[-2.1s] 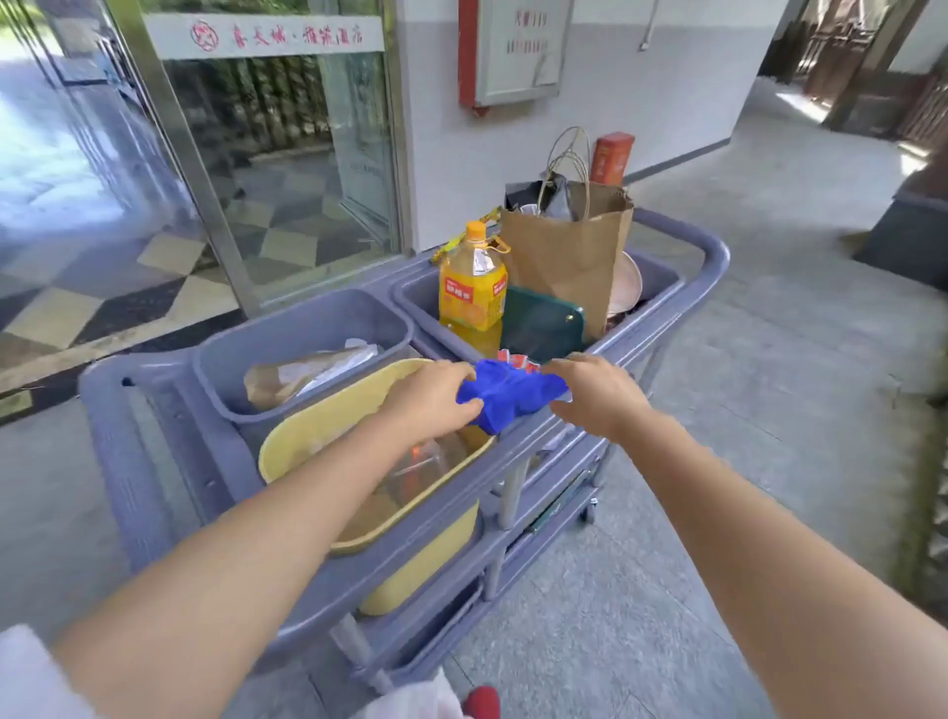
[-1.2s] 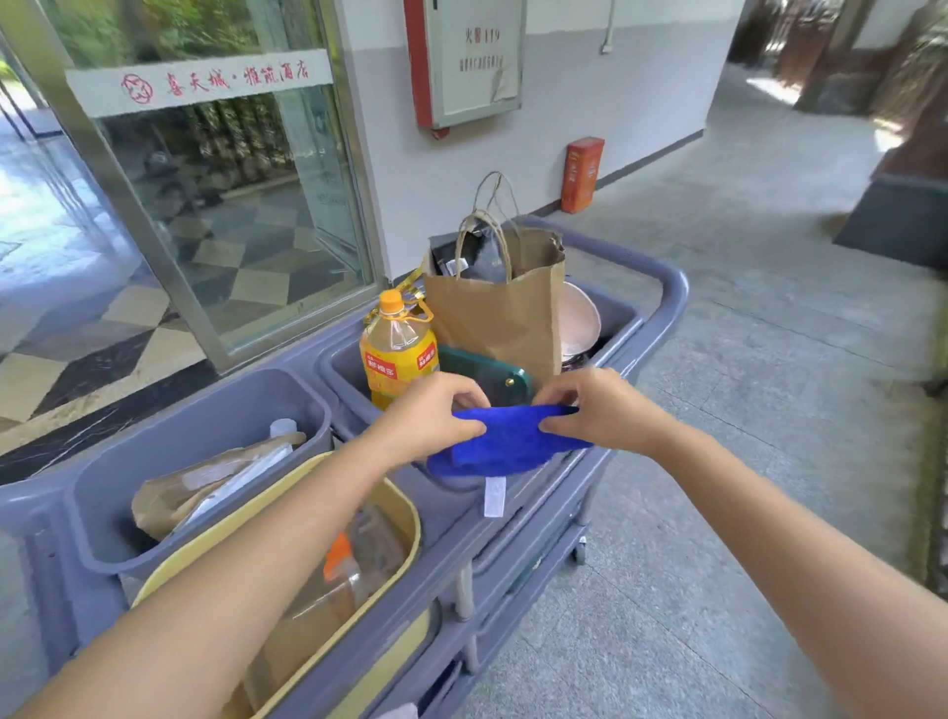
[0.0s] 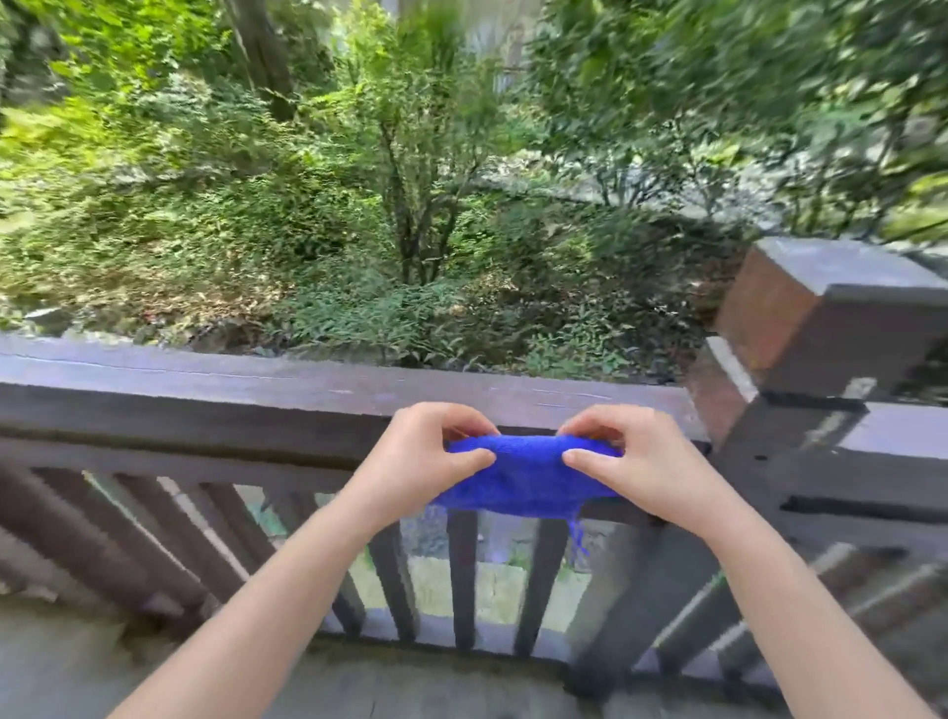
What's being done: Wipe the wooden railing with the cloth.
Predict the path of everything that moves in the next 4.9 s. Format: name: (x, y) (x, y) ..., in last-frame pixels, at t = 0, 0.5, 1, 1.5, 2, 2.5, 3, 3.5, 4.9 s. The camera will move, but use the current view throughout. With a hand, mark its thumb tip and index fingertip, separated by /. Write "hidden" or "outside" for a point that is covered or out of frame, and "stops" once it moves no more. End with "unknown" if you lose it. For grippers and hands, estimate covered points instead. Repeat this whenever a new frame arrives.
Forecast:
blue cloth: (524, 473) (585, 431) (601, 414) (593, 406) (592, 411) (477, 400) (636, 411) (530, 405) (268, 380)
left hand: (482, 457)/(498, 449) (563, 389)/(572, 390) (583, 378)/(584, 347) (569, 351)/(566, 348) (468, 480)/(463, 429) (401, 477)/(413, 421) (394, 461)/(396, 416) (365, 467)/(380, 413) (13, 380)/outside
right hand: (569, 457)/(556, 448) (640, 397)/(629, 394) (626, 442)/(627, 446) (626, 411)/(633, 410) (561, 407)/(576, 367) (442, 401)/(461, 362) (627, 425)/(660, 391) (480, 401)/(495, 361) (221, 375)/(247, 337)

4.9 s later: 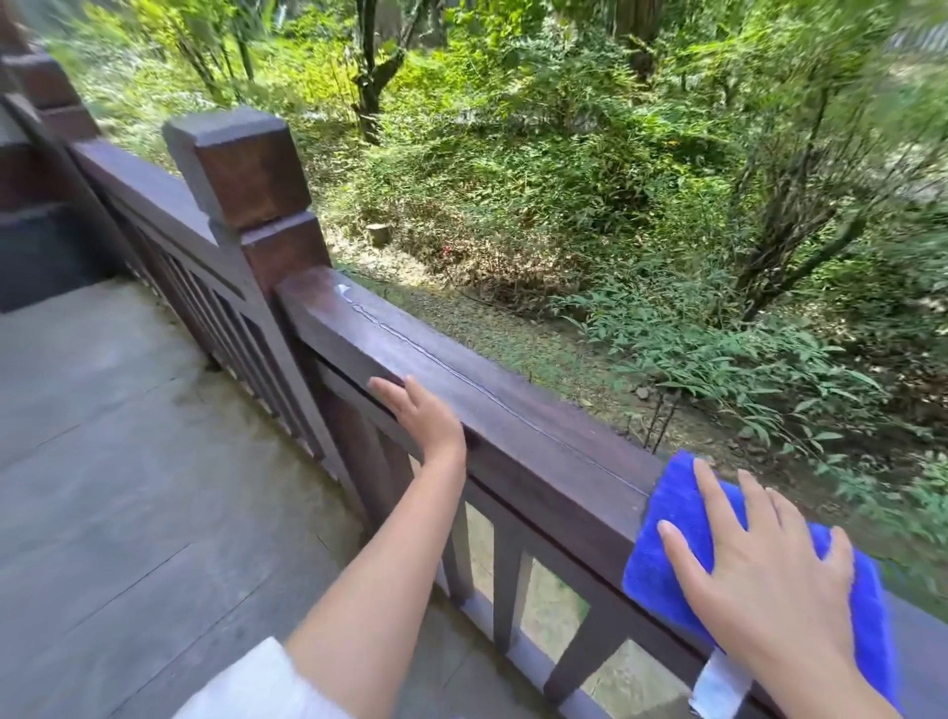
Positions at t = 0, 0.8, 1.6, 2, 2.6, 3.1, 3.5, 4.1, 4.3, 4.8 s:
blue cloth: (748, 571) (475, 388) (401, 339) (337, 302) (332, 313) (328, 320) (295, 346) (137, 331) (98, 314) (117, 267)
left hand: (407, 381)/(374, 381) (389, 352)/(332, 325) (315, 329)/(303, 298) (268, 332)/(280, 285) (318, 315)/(328, 267) (309, 326)/(329, 294) (248, 336)/(274, 327) (85, 322)/(99, 308) (54, 304)/(63, 290) (94, 242)/(115, 236)
right hand: (669, 521)/(702, 453) (427, 365)/(459, 327) (363, 323)/(389, 290) (308, 289)/(326, 260) (338, 319)/(336, 280) (334, 327)/(337, 302) (299, 333)/(299, 323) (144, 311)/(135, 306) (104, 294)/(97, 289) (120, 249)/(122, 247)

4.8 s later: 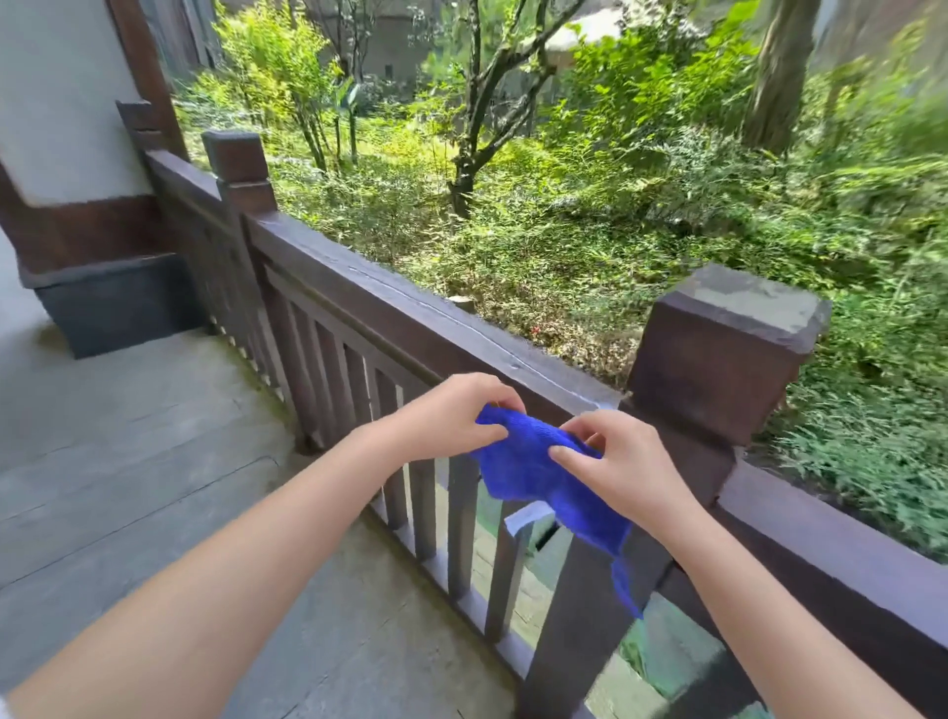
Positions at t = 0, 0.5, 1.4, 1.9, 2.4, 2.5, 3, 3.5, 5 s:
blue cloth: (541, 473) (547, 337) (545, 394) (541, 374) (555, 390) (562, 393) (455, 328) (421, 309) (315, 252)
left hand: (499, 428)/(521, 418) (530, 305)/(555, 299) (509, 370)/(515, 372) (499, 363)/(518, 372) (435, 377)/(465, 351) (419, 367)/(445, 341) (382, 343)/(408, 317) (356, 295)/(349, 268) (270, 239)/(269, 234)
right hand: (556, 450)/(554, 446) (554, 324)/(568, 327) (574, 382)/(586, 375) (568, 356)/(600, 340) (542, 364)/(583, 350) (547, 377)/(587, 358) (431, 319)/(458, 298) (402, 308)/(413, 285) (305, 247)/(308, 236)

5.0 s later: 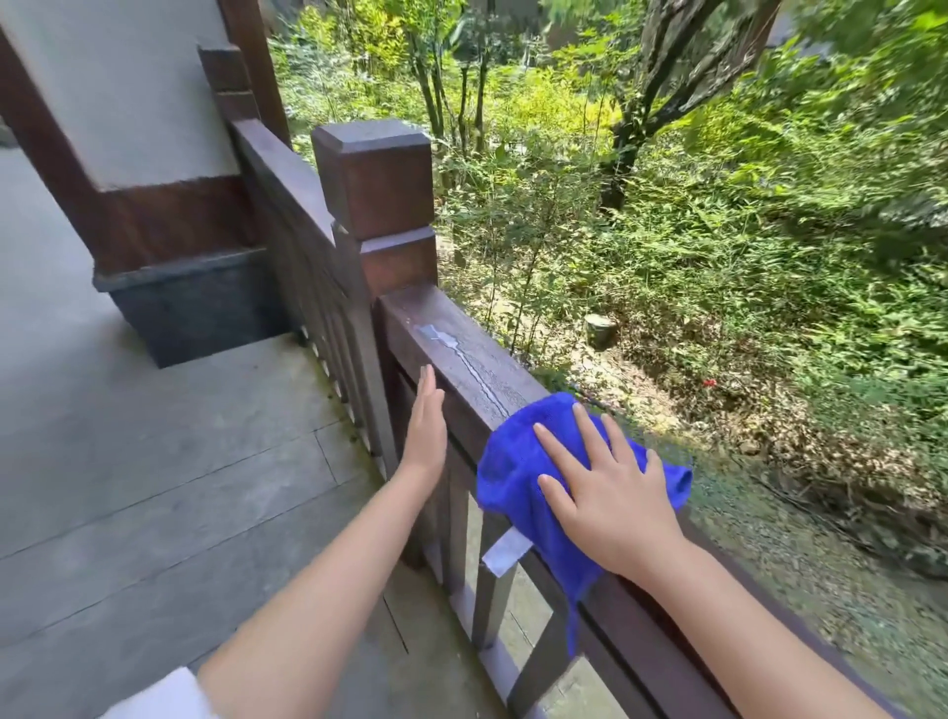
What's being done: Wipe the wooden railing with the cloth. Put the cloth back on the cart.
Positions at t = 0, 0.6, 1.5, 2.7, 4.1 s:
blue cloth: (563, 482) (448, 353) (426, 339) (399, 271) hidden
left hand: (435, 391)/(429, 365) (375, 351)/(370, 320) (401, 325)/(429, 287) (359, 238)/(391, 238) unknown
right hand: (542, 471)/(538, 421) (423, 352)/(426, 314) (409, 351)/(437, 296) (414, 260)/(406, 252) unknown

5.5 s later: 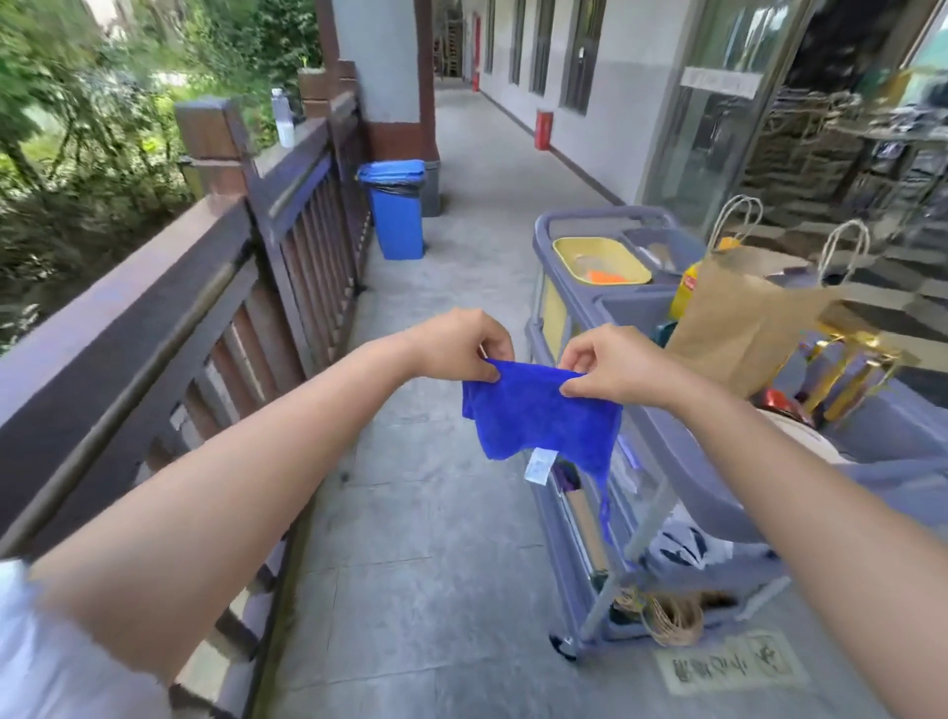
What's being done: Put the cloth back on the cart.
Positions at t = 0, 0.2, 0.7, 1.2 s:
blue cloth: (542, 415) (523, 350) (508, 277) (578, 279)
left hand: (492, 371)/(503, 364) (485, 313)/(495, 313) (493, 248)/(501, 251) (574, 256)/(582, 259)
right hand: (562, 388)/(562, 383) (541, 327)/(541, 325) (525, 267)/(528, 267) (595, 271)/(595, 270)

